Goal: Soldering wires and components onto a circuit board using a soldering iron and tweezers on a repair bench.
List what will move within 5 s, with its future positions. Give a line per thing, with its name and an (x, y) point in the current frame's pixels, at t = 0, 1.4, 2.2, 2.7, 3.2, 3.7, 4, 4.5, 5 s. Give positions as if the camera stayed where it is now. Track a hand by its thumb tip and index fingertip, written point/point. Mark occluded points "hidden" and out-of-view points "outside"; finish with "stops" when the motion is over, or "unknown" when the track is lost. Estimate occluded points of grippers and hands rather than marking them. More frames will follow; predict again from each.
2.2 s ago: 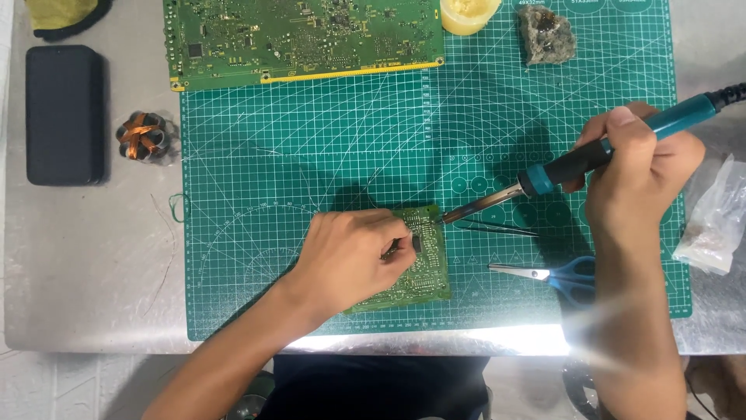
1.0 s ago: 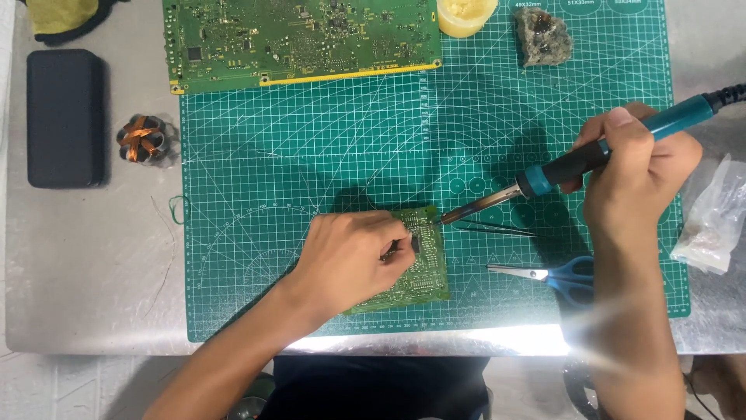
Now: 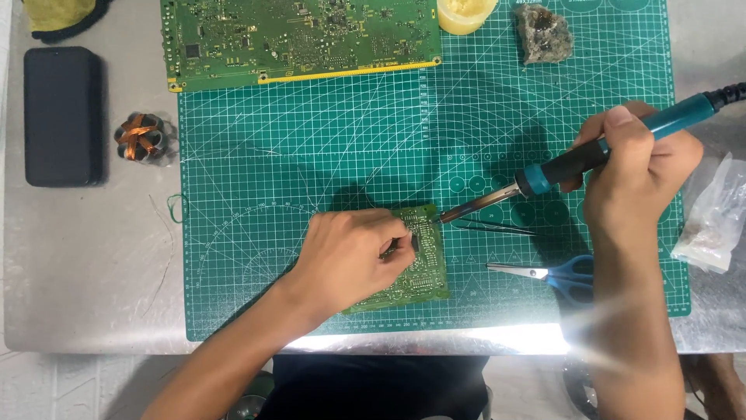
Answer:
teal and black soldering iron: (576, 162) (586, 157) (587, 158) (625, 136) (609, 144) (600, 150) (595, 150) (593, 154) (589, 153)
left hand: (405, 237)/(402, 253) (347, 182)/(354, 155) (386, 239)/(380, 229) (405, 232)/(407, 240) (389, 213)/(388, 232) (388, 246)/(407, 236) (399, 244)/(405, 236) (353, 276)/(376, 258) (333, 287)/(372, 262)
right hand: (614, 115)/(573, 148) (625, 110)/(584, 147) (632, 109)/(585, 145) (694, 81)/(646, 117) (677, 87)/(630, 122) (661, 94)/(616, 128) (648, 97)/(613, 132) (644, 101)/(605, 134) (642, 103)/(603, 132)

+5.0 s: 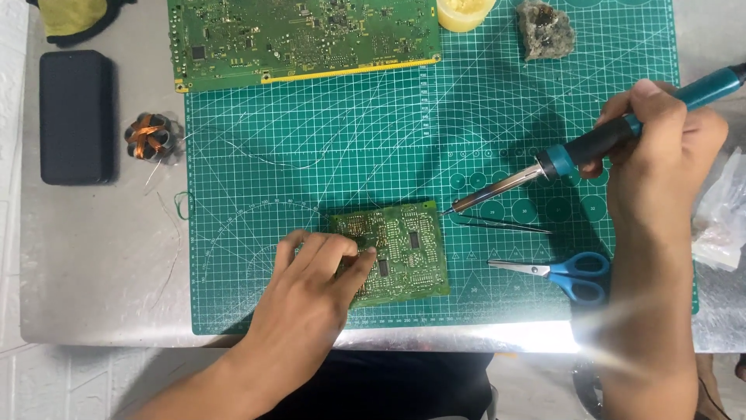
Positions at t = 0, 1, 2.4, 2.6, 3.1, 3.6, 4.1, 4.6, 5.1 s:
teal and black soldering iron: (587, 146) (583, 150) (571, 152) stops
left hand: (332, 279)/(370, 255) (360, 235)/(370, 233) (402, 221)/(401, 233) stops
right hand: (639, 93)/(602, 124) (631, 96)/(598, 128) (608, 100)/(577, 135) (606, 102)/(575, 140) (603, 103)/(572, 138) (603, 103)/(575, 137) stops

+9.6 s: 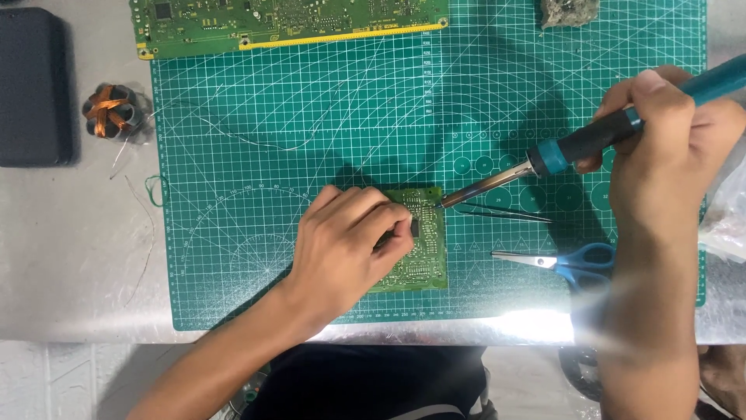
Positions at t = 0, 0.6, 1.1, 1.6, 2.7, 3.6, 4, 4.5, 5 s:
teal and black soldering iron: (585, 140) (594, 139) (586, 140) (600, 142) (614, 139) (649, 124) (713, 91) (728, 21) (710, 12)
right hand: (637, 86)/(600, 120) (652, 85)/(612, 116) (642, 85)/(602, 116) (669, 80)/(627, 115) (688, 77)/(640, 113) outside/(685, 91) outside outside/(737, 30) outside/(714, 55)

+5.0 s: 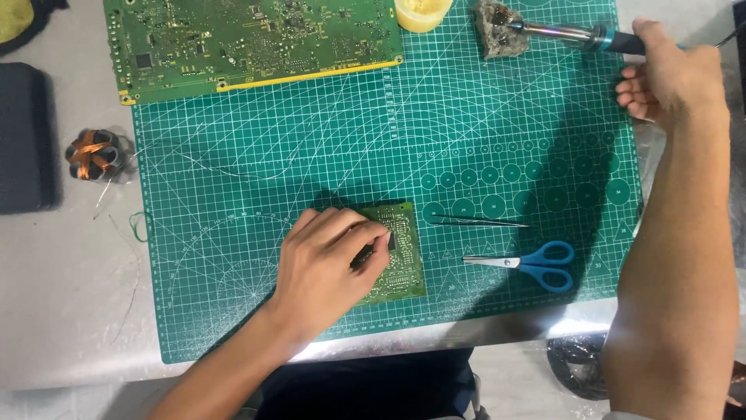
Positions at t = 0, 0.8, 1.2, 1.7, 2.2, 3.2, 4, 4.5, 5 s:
teal and black soldering iron: (614, 41) (605, 39) (598, 36) stops
left hand: (382, 234)/(385, 236) (385, 232)/(385, 226) (384, 243)/(392, 227) (383, 239)/(394, 227) (382, 231)/(389, 231) (365, 232)/(380, 229) (342, 236)/(357, 232) (344, 236)/(349, 234) (339, 237)/(343, 238)
right hand: (637, 24)/(626, 73) (647, 20)/(636, 78) (455, 287)/(434, 176) (408, 301)/(396, 201) (399, 292)/(410, 229) (398, 292)/(406, 237) (396, 287)/(403, 236) stops

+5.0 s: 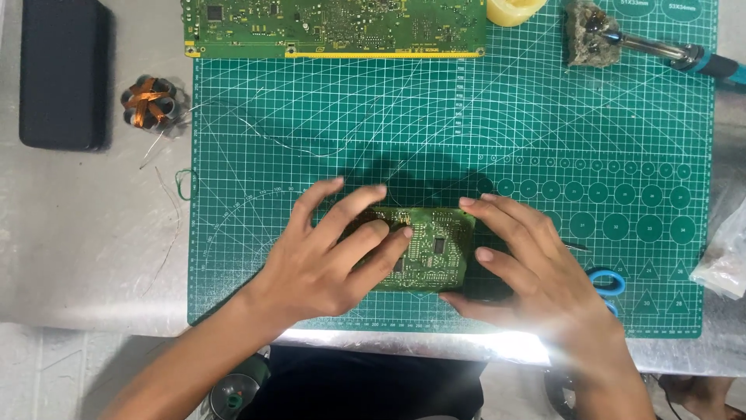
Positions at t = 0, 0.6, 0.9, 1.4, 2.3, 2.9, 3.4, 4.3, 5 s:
small green circuit board: (410, 249) (403, 249) (402, 251) (410, 259) (411, 257) (412, 256) (407, 255) (401, 261) (401, 264)
blue-handled scissors: (572, 285) (572, 285) (572, 285) (572, 285) (572, 285) (572, 285) (572, 285) (574, 301) (554, 362)
left hand: (397, 236)/(400, 237) (391, 241)/(395, 230) (397, 250)/(396, 233) (413, 256)/(408, 250) (424, 245)/(413, 253) (406, 240)/(399, 248) (391, 236)/(389, 240) (383, 238)/(383, 249) (387, 241)/(386, 250)
right hand: (436, 295)/(472, 248) (437, 300)/(463, 243) (442, 295)/(465, 222) (434, 302)/(462, 232) (432, 299)/(463, 239) (431, 297)/(464, 239) (429, 301)/(463, 237) (588, 330)/(584, 293) (544, 390)/(543, 345)

